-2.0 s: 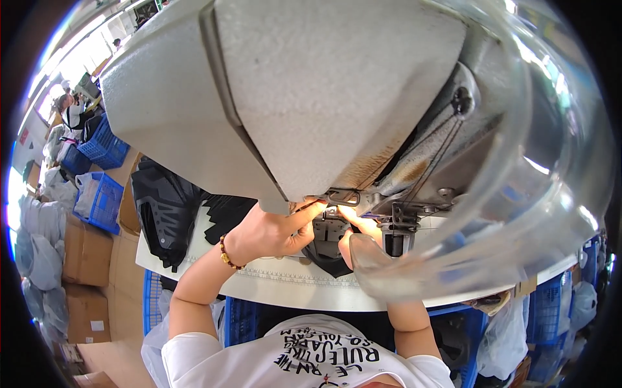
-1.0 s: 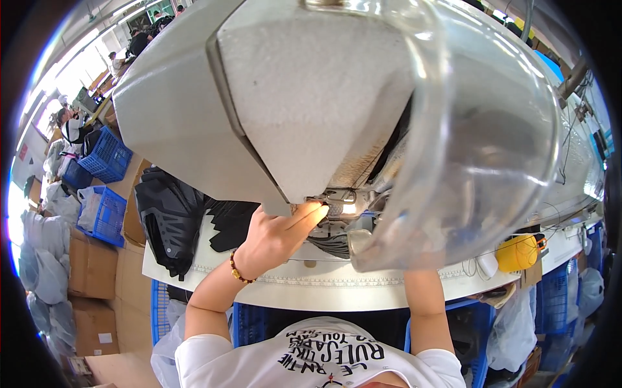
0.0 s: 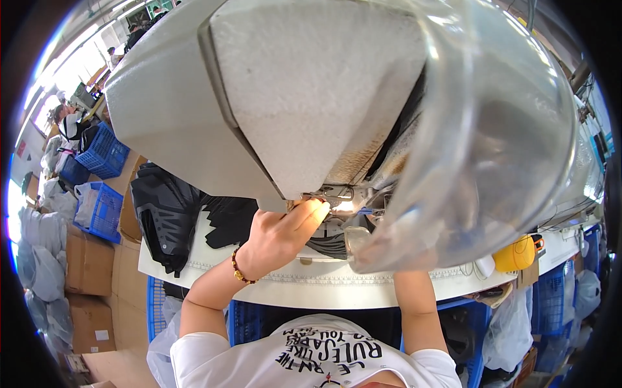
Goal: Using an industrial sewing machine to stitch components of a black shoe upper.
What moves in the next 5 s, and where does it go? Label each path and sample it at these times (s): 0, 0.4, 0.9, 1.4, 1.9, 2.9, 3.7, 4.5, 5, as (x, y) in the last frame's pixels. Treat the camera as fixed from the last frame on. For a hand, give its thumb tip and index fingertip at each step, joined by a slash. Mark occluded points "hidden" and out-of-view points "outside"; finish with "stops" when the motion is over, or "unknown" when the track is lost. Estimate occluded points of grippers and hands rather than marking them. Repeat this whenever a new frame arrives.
black shoe upper with strip: (329, 240) (332, 241) (308, 227) (324, 242) (328, 224) (314, 267) (315, 248) (308, 224) (326, 226)
left hand: (305, 225)/(321, 207) (311, 222)/(324, 208) (306, 217)/(304, 209) (316, 248)/(328, 228) (314, 220)/(318, 211) (304, 241)/(323, 231) (306, 234)/(325, 221) (295, 227)/(320, 207) (313, 232)/(326, 208)
right hand: (362, 213)/(358, 202) (363, 209)/(362, 194) (333, 238)/(324, 218) (366, 232)/(365, 221) (364, 233)/(356, 226) (358, 235)/(347, 224) (350, 234)/(348, 228) (354, 238)/(348, 228) (329, 254)/(331, 248)

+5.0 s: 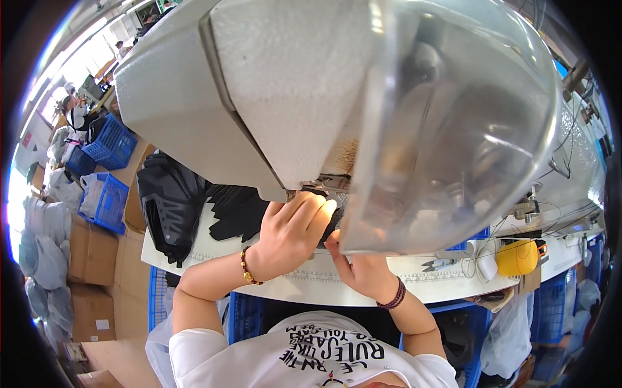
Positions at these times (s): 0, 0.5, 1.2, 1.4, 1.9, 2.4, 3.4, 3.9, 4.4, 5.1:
black shoe upper with strip: (328, 221) (312, 195) (337, 225) (338, 228) (336, 231) (334, 230) (326, 233) (334, 236) (325, 222) (338, 224)
left hand: (316, 226)/(329, 203) (323, 238)/(329, 217) (320, 229)/(327, 211) (316, 226)/(325, 208) (311, 217)/(324, 202) (316, 218)/(322, 203) (303, 225)/(322, 201) (312, 224)/(329, 200) (295, 222)/(311, 201) (329, 244)/(330, 213)
right hand: (331, 249)/(333, 243) (334, 252)/(327, 239) (356, 229)/(351, 212) (353, 238)/(354, 218) (348, 220)/(349, 198) (349, 214)/(350, 202) (347, 227)/(348, 209) (356, 219)/(361, 211) (353, 241)/(354, 227) (368, 219)/(375, 201)

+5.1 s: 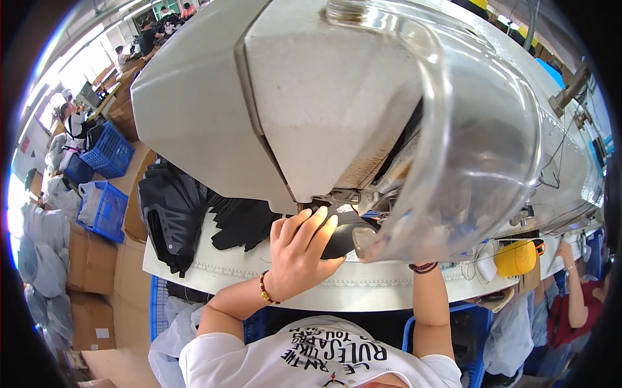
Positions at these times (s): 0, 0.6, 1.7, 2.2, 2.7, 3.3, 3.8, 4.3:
black shoe upper with strip: (340, 233) (318, 224) (306, 230) (304, 224) (315, 215) (325, 212) (344, 229) (346, 238)
left hand: (332, 252)/(332, 222) (336, 249)/(337, 223) (354, 247)/(360, 235) (343, 247)/(343, 236) (331, 244)/(340, 218) (339, 242)/(345, 225) (327, 239)/(334, 227) (334, 237)/(338, 233)
right hand: (369, 227)/(375, 209) (375, 215)/(375, 210) (372, 208)/(370, 196) (371, 221)/(369, 208) (370, 236)/(371, 224) (358, 250)/(351, 239) (339, 263)/(334, 253) (359, 230)/(359, 219)

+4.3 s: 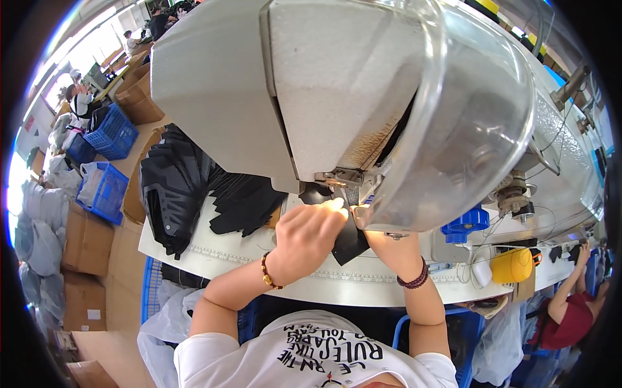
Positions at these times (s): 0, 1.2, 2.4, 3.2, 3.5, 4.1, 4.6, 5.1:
black shoe upper with strip: (345, 228) (341, 233) (342, 232) (344, 234) (344, 235) (356, 227) (337, 202) hidden
left hand: (333, 226)/(338, 221) (314, 228)/(328, 213) (307, 239)/(320, 229) (306, 219)/(321, 210) (306, 215)/(322, 204) (311, 201)/(319, 194) (312, 220)/(326, 205) (323, 216)/(334, 198)
right hand: (359, 222)/(359, 211) (353, 235)/(355, 222) (357, 248)/(352, 240) (361, 231)/(362, 219) (364, 229)/(366, 211) (372, 222)/(376, 208) (356, 225)/(358, 207) (371, 211)/(372, 198)

